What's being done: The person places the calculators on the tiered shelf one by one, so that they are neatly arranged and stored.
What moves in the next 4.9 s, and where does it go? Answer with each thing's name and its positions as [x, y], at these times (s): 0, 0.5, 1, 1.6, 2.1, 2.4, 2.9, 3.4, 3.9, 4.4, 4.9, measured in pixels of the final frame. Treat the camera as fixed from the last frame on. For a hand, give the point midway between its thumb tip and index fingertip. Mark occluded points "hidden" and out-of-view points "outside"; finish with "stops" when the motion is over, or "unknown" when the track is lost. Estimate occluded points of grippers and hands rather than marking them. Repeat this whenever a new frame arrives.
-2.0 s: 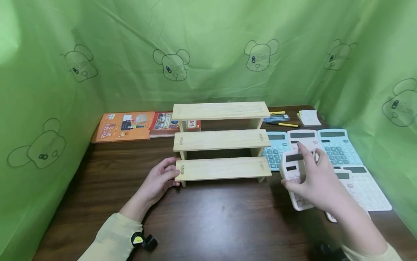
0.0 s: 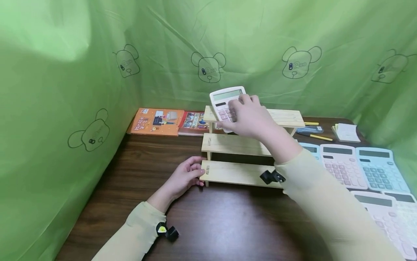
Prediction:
right hand: [224, 116] [234, 121] [232, 118] [229, 119] [233, 119] [236, 121] [235, 118] [233, 120] [241, 122] [307, 125] [308, 138]

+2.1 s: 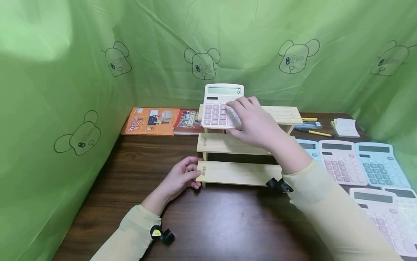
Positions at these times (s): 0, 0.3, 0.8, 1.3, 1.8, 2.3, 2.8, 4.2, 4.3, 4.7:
light blue calculator: [309, 151] [309, 151] [309, 151] [309, 151] [309, 151] [309, 151] [309, 151] [316, 152] stops
right hand: [227, 117] [231, 120] [229, 117] [228, 118] [235, 120] [304, 122] [306, 135] [293, 143] stops

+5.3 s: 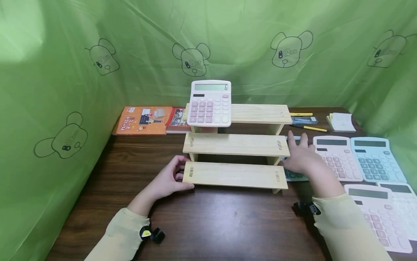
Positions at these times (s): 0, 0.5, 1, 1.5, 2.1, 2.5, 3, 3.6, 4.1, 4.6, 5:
light blue calculator: [296, 159] [298, 154] [306, 145] [314, 132] [291, 121] [277, 117] [267, 112] [262, 109] [261, 104] stops
right hand: [283, 145] [286, 140] [301, 129] [311, 114] [284, 112] [269, 110] [260, 115] [262, 126] [261, 121] [263, 119] [317, 108]

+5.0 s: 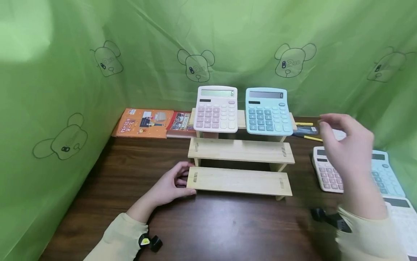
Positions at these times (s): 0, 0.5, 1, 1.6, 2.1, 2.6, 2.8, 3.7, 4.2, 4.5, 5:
pink calculator: [330, 170] [330, 170] [337, 172] [329, 171] [317, 168] [321, 160] [323, 166] [281, 169] [261, 163] [250, 155] [242, 148]
right hand: [324, 118] [344, 157] [343, 170] [328, 172] [310, 161] [319, 154] [320, 159] [278, 174] [256, 165] [242, 163] [247, 166]

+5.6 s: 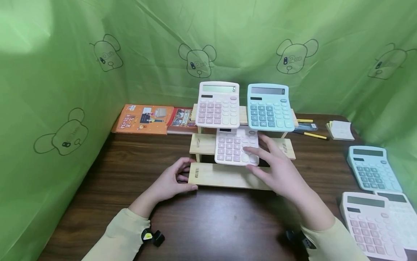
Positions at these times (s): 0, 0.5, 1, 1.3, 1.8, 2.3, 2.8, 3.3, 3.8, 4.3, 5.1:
pink calculator: [237, 143] [225, 142] [220, 140] stops
pink calculator: [372, 225] [372, 225] [372, 225] [372, 225] [372, 225] [372, 225] [372, 225] [375, 226] [375, 225] [369, 223] [346, 213]
right hand: [245, 159] [234, 157] [230, 155] [229, 154] [232, 157] [262, 171] [315, 183] [364, 211] [351, 211] [349, 206] [335, 200]

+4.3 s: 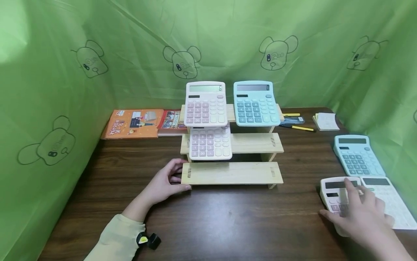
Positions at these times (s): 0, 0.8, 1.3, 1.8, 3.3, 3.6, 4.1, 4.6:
pink calculator: [347, 205] [328, 198] [295, 169] [264, 156] [256, 145] [255, 146] [255, 143] [254, 141]
right hand: [336, 194] [323, 189] [291, 168] [261, 162] [254, 160] [256, 160] [260, 158] [256, 157]

